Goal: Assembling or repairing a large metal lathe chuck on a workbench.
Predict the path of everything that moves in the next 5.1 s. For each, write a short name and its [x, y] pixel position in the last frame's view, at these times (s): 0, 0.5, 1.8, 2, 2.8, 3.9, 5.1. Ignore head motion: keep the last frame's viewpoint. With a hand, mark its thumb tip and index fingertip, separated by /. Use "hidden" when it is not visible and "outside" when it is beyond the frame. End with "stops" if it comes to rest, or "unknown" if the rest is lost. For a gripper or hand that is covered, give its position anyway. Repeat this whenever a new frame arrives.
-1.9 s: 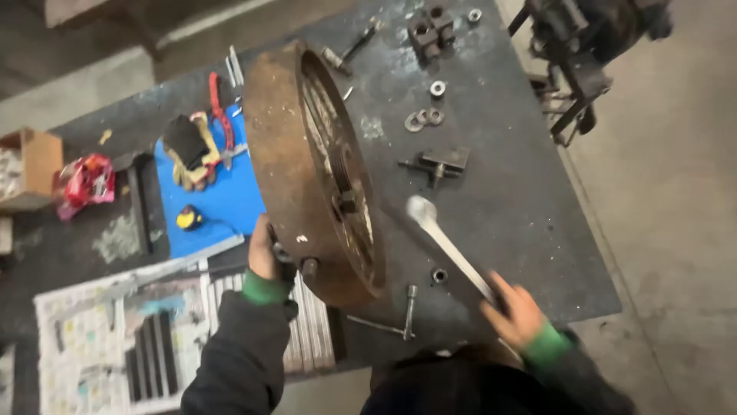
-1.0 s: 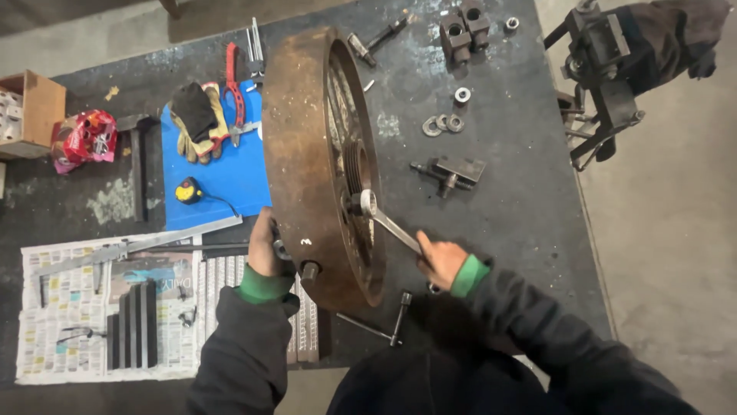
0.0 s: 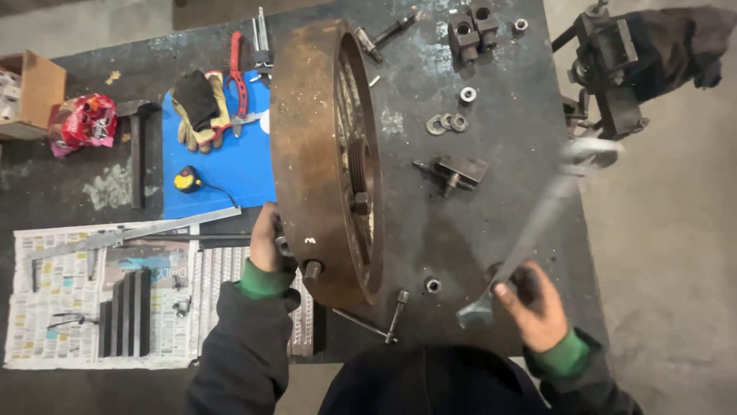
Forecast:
large rusty lathe chuck: [325, 164] [323, 166] [324, 166] [323, 168] [348, 163] [380, 151] [378, 148]
silver combination wrench: [536, 231] [488, 330] [429, 194] [441, 174] [519, 165] [525, 170] [525, 170]
left hand: [291, 219]/[297, 217] [280, 214]/[293, 214] [287, 221]/[300, 217] [279, 220]/[298, 217] [287, 203]/[301, 183] [327, 209]/[332, 200] [324, 191]/[334, 190]
right hand: [500, 289]/[500, 272] [504, 308]/[477, 289] [403, 205]/[404, 203] [408, 198]/[423, 183] [496, 158]/[512, 147] [406, 205]/[396, 195] [412, 178]/[405, 161]

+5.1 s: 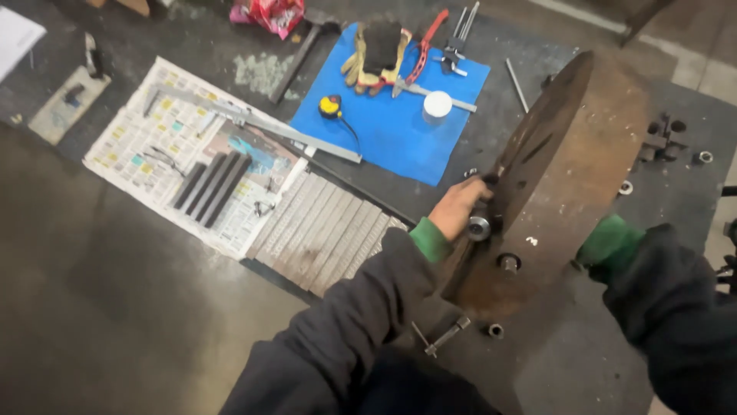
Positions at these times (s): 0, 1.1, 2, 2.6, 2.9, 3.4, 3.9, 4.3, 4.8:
large rusty lathe chuck: [553, 184] [515, 175] [524, 176] [515, 175] [522, 176] [538, 178] [559, 188] [553, 192] [554, 186]
left hand: [483, 193]/[489, 197] [451, 179]/[465, 175] [456, 195]/[473, 200] [450, 185]/[458, 192] [462, 182]/[478, 186] [463, 204]/[469, 180] [470, 198]/[488, 178] [462, 219]/[467, 198] [462, 197]/[480, 175]
right hand: [558, 228]/[558, 210] [539, 230]/[542, 221] [535, 237]/[546, 229] [536, 232]/[538, 229] [531, 234]/[539, 222] [517, 230]/[522, 224] [531, 234]/[532, 213] [531, 230]/[530, 215] [548, 208]/[532, 195]

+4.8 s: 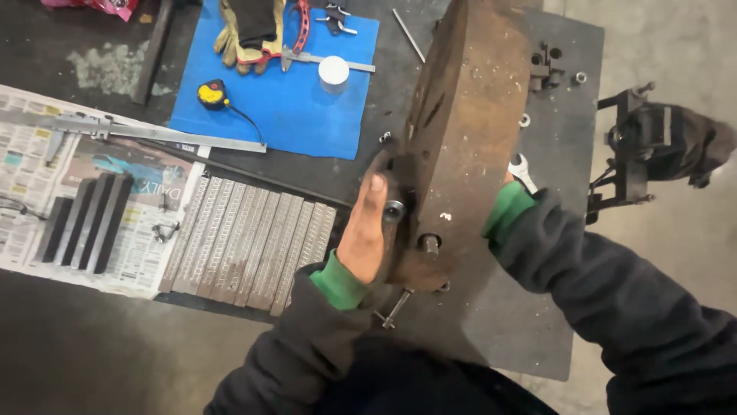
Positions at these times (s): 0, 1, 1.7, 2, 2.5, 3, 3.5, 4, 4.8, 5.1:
large rusty lathe chuck: [463, 144] [472, 143] [466, 142] [453, 146] [431, 138] [427, 137] [427, 136] [427, 132] [438, 137] [458, 138]
left hand: [373, 176]/[390, 146] [379, 186]/[394, 160] [374, 175]/[391, 152] [369, 174]/[389, 152] [367, 167]/[393, 150] [349, 167]/[365, 165] [366, 162]/[384, 155] [362, 158]/[378, 152] [370, 169]/[391, 156] [368, 167]/[380, 157]
right hand: [463, 164]/[446, 153] [466, 165]/[446, 153] [451, 179]/[437, 175] [440, 195]/[445, 179] [427, 212]/[420, 202] [430, 217]/[424, 211] [426, 210]/[427, 193] [425, 178]/[429, 183] [451, 215]/[458, 200] [453, 306]/[457, 255]

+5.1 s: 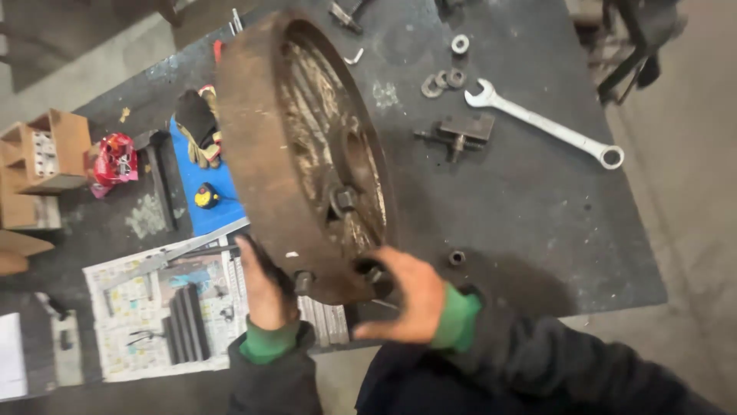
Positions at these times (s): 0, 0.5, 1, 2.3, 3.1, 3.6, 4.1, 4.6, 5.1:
large rusty lathe chuck: [305, 159] [361, 148] [376, 145] [347, 149] [241, 158] [223, 163] [210, 171] [236, 175] [221, 193]
left hand: [236, 240]/[271, 209] [331, 227]/[317, 217] [343, 231]/[324, 219] [280, 238]/[296, 216] [269, 239]/[290, 201] [258, 239]/[276, 197] [253, 246]/[270, 201] [255, 232]/[281, 201] [260, 258]/[260, 219]
right hand: [360, 326]/[360, 267] [348, 323]/[358, 279] [379, 282]/[368, 224] [377, 228]/[376, 185] [354, 231]/[338, 182] [349, 222]/[344, 197] [357, 222]/[355, 202] [359, 225]/[346, 194] [406, 177]/[410, 173]

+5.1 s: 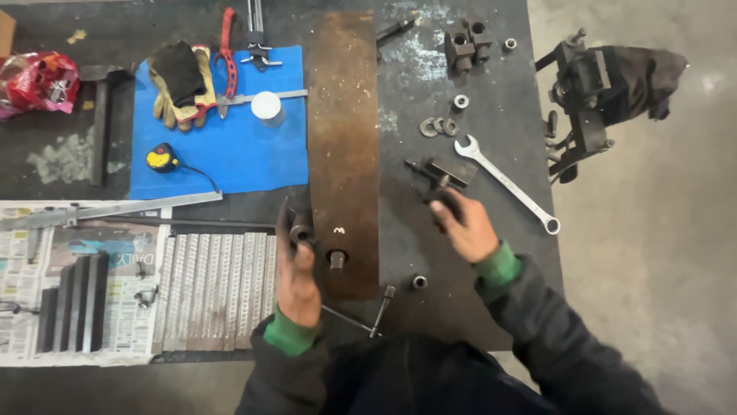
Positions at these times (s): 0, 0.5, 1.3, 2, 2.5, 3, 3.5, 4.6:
large rusty lathe chuck: [343, 159] [343, 159] [346, 169] [420, 152] [417, 160] [416, 160] [408, 158] [377, 167]
left hand: [299, 243]/[293, 204] [316, 239]/[301, 211] [323, 247]/[305, 215] [366, 272]/[347, 289] [342, 269]/[352, 304] [363, 279]/[336, 282] [353, 267]/[339, 290] [294, 265]/[278, 220]
right hand: [433, 205]/[431, 203] [491, 260]/[489, 263] [384, 291]/[382, 265] [386, 300]/[403, 263] [386, 303]/[399, 273] [382, 299]/[394, 269] [385, 299]/[396, 268] [460, 245]/[453, 236]

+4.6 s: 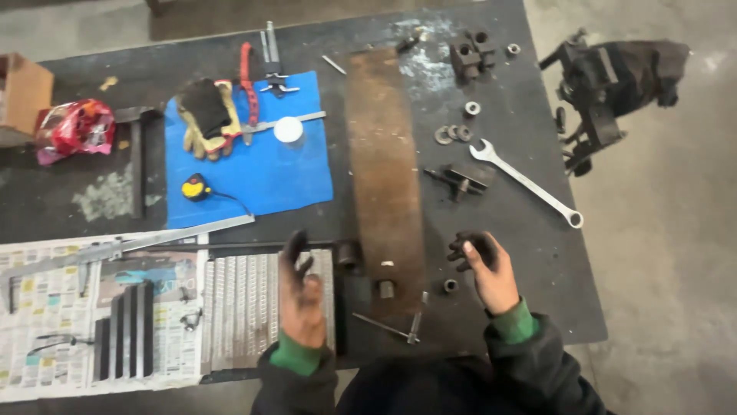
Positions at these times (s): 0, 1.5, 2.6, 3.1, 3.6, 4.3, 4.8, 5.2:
large rusty lathe chuck: [383, 179] [381, 179] [382, 215] [402, 244] [360, 242] [376, 238] [385, 241] [370, 239]
dark metal chuck jaw with screw: [462, 180] [462, 180] [462, 180] [462, 180] [462, 180] [459, 168] [460, 193] [457, 200]
left hand: [313, 276]/[293, 235] [323, 179]/[359, 169] [416, 271]/[350, 179] outside/[329, 316] outside/[320, 354] [409, 390]/[334, 305] [413, 384]/[351, 292] [392, 364]/[339, 284]
right hand: [466, 247]/[458, 239] [398, 229]/[405, 213] [420, 289]/[416, 261] [464, 304]/[482, 266] [447, 296]/[450, 255] [452, 185]/[476, 146] [453, 210]/[483, 184] [453, 215]/[481, 186]

